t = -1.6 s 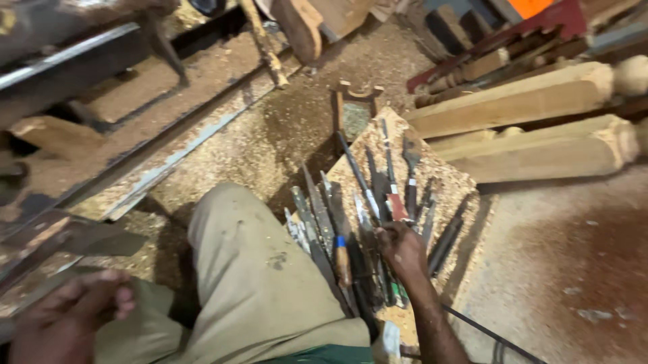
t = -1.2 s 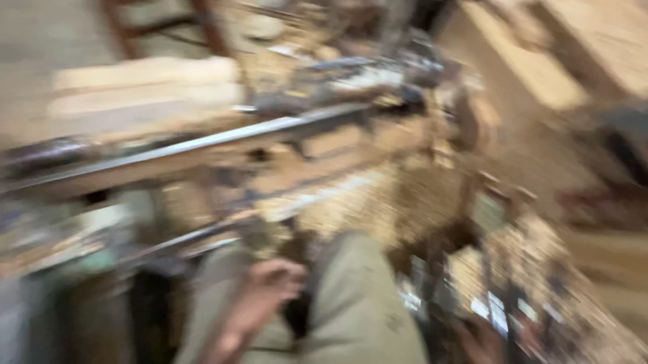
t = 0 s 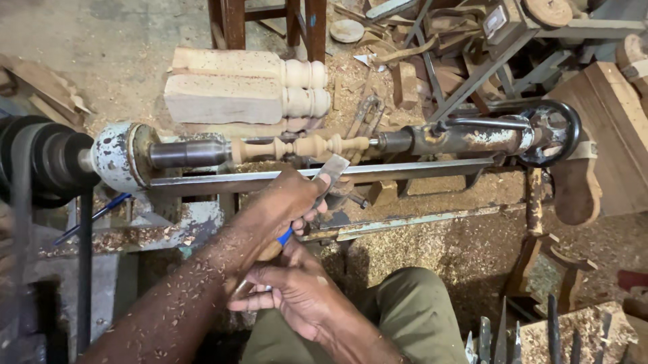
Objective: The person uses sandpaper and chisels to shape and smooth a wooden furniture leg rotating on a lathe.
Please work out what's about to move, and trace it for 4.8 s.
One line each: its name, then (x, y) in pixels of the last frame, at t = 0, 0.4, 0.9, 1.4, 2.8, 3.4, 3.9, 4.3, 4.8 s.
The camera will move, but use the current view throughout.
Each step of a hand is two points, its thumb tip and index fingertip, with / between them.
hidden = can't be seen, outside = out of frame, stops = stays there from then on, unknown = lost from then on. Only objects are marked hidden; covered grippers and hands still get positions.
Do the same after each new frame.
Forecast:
flat chisel with blue collar and wooden handle: (293, 223) (290, 224) (288, 223) (288, 222) (280, 218) (274, 216) (271, 215) (276, 218) (284, 226)
left hand: (332, 177)/(319, 210) (331, 175)/(319, 208) (334, 176)/(317, 209) (335, 173)/(302, 206) (322, 178)/(299, 209) (322, 175)/(299, 203) (322, 176)/(295, 207) (323, 175)/(297, 208) (323, 180)/(303, 199)
right hand: (248, 273)/(246, 257) (246, 266)/(246, 248) (240, 258)/(247, 237) (237, 256)/(249, 228) (222, 248)/(237, 216) (215, 240)/(219, 213) (211, 234)/(221, 206) (221, 238)/(235, 209) (238, 254)/(243, 228)

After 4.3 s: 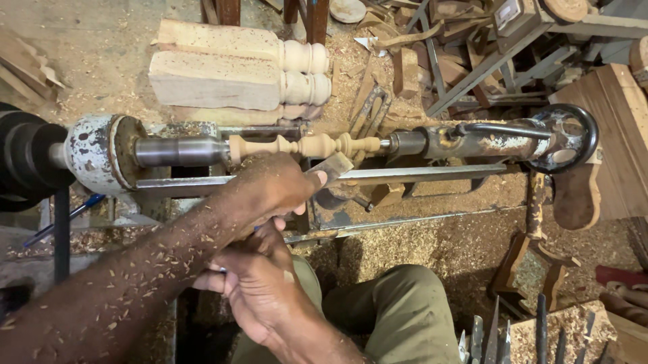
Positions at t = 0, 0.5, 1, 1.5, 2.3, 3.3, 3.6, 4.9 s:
flat chisel with blue collar and wooden handle: (270, 214) (281, 225) (289, 232) (303, 243) (373, 242) (382, 232) (381, 232) (499, 355)
left hand: (326, 174)/(295, 209) (325, 180)/(301, 197) (335, 181)/(310, 204) (327, 196)/(323, 228) (339, 185)/(345, 195) (342, 172)/(343, 183) (342, 173)/(343, 183) (331, 169)/(335, 149)
right hand: (213, 249)/(228, 213) (232, 267)/(236, 234) (239, 280)/(241, 254) (260, 301)/(257, 269) (381, 266)/(373, 223) (387, 246)/(375, 209) (386, 247)/(373, 209) outside/(492, 351)

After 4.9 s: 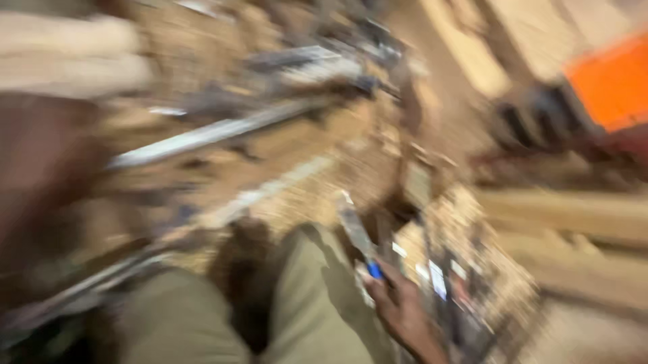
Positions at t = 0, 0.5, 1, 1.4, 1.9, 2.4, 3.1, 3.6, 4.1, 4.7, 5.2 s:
flat chisel with blue collar and wooden handle: (371, 263) (425, 311) (437, 329) hidden hidden hidden hidden hidden hidden hidden hidden
piece of reddish sandpaper: hidden (466, 271) (476, 271) (298, 256) (139, 150) (120, 113) (117, 110) (115, 110) (108, 109) (105, 108) (94, 102)
right hand: (368, 281)/(369, 261) (428, 314)/(432, 306) (472, 284)/(477, 287) (310, 278)/(321, 255) (119, 164)/(127, 164) (89, 109)/(109, 112) (98, 108)/(110, 118) (88, 112)/(105, 118) (79, 114)/(100, 116) (77, 115)/(90, 104) (66, 109)/(73, 113)

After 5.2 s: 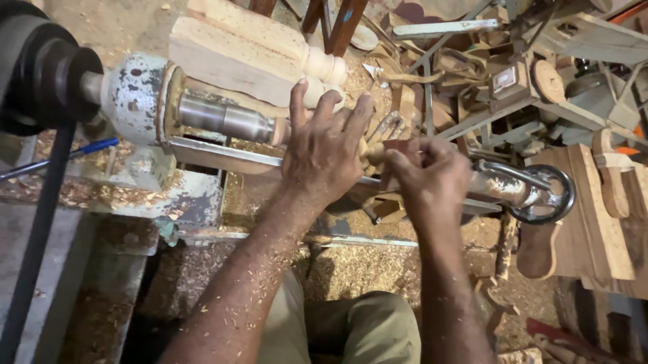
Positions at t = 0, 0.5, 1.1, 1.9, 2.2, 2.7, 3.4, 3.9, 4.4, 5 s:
piece of reddish sandpaper: (401, 155) (396, 123) (418, 146) (370, 153) (370, 150) (396, 142) (383, 148) (384, 145) (384, 146) (391, 145)
left hand: (368, 129)/(368, 92) (418, 85)/(387, 106) (395, 132)/(410, 129) (364, 136)/(371, 138) (365, 130)/(368, 138) (380, 134)/(385, 128) (373, 127)/(382, 131) (374, 123)/(378, 126) (372, 132)/(382, 134) (375, 140)/(387, 132)
right hand: (394, 153)/(398, 159) (380, 140)/(383, 137) (408, 151)/(411, 155) (382, 170)/(375, 157) (376, 172)/(374, 151) (389, 159)/(393, 160) (378, 154)/(386, 164) (380, 147)/(388, 165) (373, 151)/(387, 162) (379, 159)/(391, 171)

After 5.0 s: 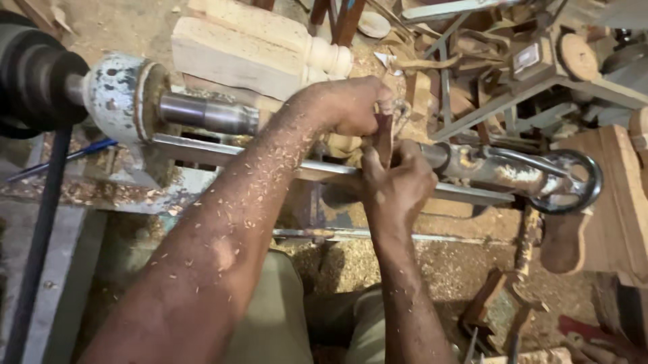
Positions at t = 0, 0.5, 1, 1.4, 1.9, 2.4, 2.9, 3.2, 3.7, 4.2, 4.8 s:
piece of reddish sandpaper: (385, 135) (394, 130) (294, 117) (291, 112) (281, 113) (289, 107) (269, 113) (264, 113) (281, 108) (299, 109) (355, 134)
left hand: (367, 131)/(381, 121) (381, 128)/(390, 122) (298, 136)/(294, 145) (290, 127)/(283, 122) (285, 124)/(269, 116) (287, 114)/(273, 109) (274, 120)/(259, 124) (270, 118)/(258, 121) (283, 121)/(268, 118) (293, 117)/(279, 122) (350, 109)/(341, 114)
right hand: (371, 151)/(385, 163) (380, 148)/(376, 152) (294, 171)/(315, 139) (258, 192)/(312, 135) (269, 219)/(304, 143) (261, 212)/(311, 132) (284, 243)/(302, 147) (280, 231)/(300, 140) (282, 241)/(309, 141) (280, 228)/(318, 134) (345, 149)/(346, 146)

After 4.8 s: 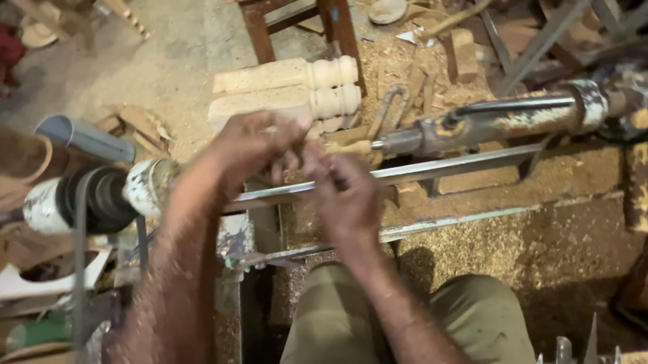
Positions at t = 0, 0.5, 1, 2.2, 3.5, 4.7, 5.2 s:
piece of reddish sandpaper: (314, 155) (297, 149) (300, 150) (314, 147) (293, 154) (375, 134) (356, 144)
left hand: (298, 137)/(298, 142) (283, 151)/(289, 148) (288, 147)/(293, 145) (293, 145)/(293, 138) (279, 151)/(277, 152) (357, 125)/(365, 118) (337, 135)/(354, 135)
right hand: (308, 171)/(310, 168) (300, 175)/(307, 166) (300, 177)/(307, 181) (310, 159)/(321, 164) (292, 166)/(301, 161) (367, 152)/(376, 161) (361, 163)/(352, 149)

